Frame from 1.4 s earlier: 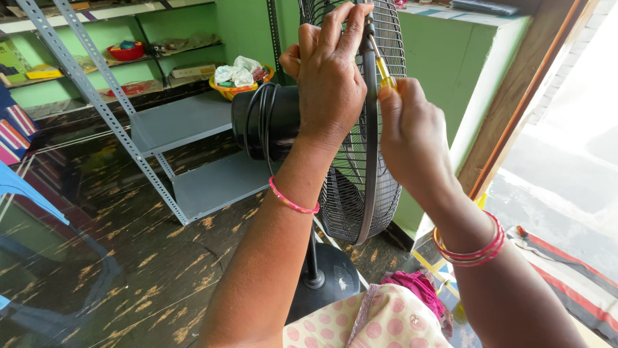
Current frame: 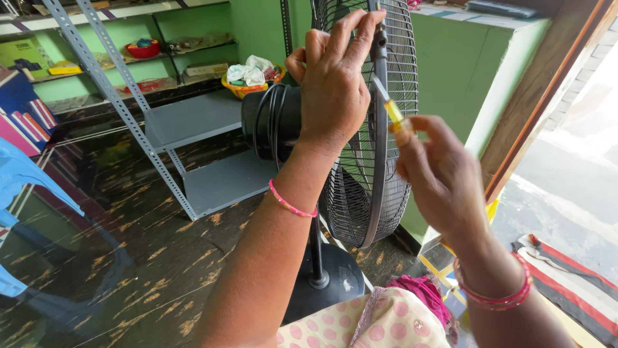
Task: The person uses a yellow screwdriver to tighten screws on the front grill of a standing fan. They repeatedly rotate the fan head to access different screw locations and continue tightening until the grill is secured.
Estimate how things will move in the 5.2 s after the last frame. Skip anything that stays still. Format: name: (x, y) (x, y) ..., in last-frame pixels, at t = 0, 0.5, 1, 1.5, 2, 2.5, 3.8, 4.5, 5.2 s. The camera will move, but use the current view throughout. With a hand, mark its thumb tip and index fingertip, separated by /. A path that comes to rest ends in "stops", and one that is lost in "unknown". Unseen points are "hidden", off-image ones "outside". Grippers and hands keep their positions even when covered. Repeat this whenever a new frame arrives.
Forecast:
yellow screwdriver: (397, 120) (413, 84) (412, 85) (397, 82) (398, 74) (392, 77) (408, 82) (388, 83) (391, 81)
left hand: (351, 64)/(380, 9) (350, 64)/(379, 9) (348, 65)/(378, 9) (356, 56)/(382, 4) (355, 54)/(373, 0) (400, 55)/outside (347, 58)/(384, 4) (352, 48)/(381, 3) (356, 49)/(382, 2)
right hand: (400, 133)/(395, 125) (409, 98)/(419, 76) (408, 98)/(418, 75) (392, 94)/(404, 83) (411, 82)/(391, 93) (409, 80)/(407, 76) (407, 98)/(416, 84) (388, 102)/(403, 92) (405, 88)/(384, 98)

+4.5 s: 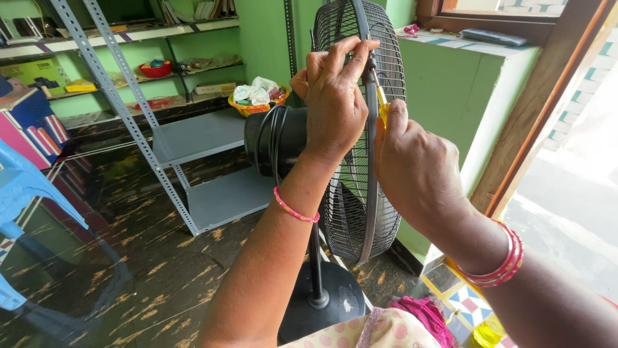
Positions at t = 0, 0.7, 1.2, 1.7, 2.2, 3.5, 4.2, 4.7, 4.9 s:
yellow screwdriver: (384, 109) (387, 108) (384, 112) (412, 123) (403, 116) (387, 109) (387, 107) (388, 113) (404, 130)
left hand: (352, 77)/(377, 40) (355, 79)/(378, 40) (355, 83)/(378, 43) (349, 87)/(380, 47) (346, 90)/(377, 46) (354, 82)/(379, 42) (359, 80)/(377, 43) (353, 82)/(379, 42) (347, 76)/(374, 36)
right hand: (384, 127)/(398, 118) (400, 115)/(381, 123) (395, 118)/(402, 126) (411, 137)/(419, 130) (399, 130)/(414, 123) (382, 120)/(396, 126) (401, 104)/(392, 114) (403, 115)/(388, 128) (410, 139)/(395, 139)

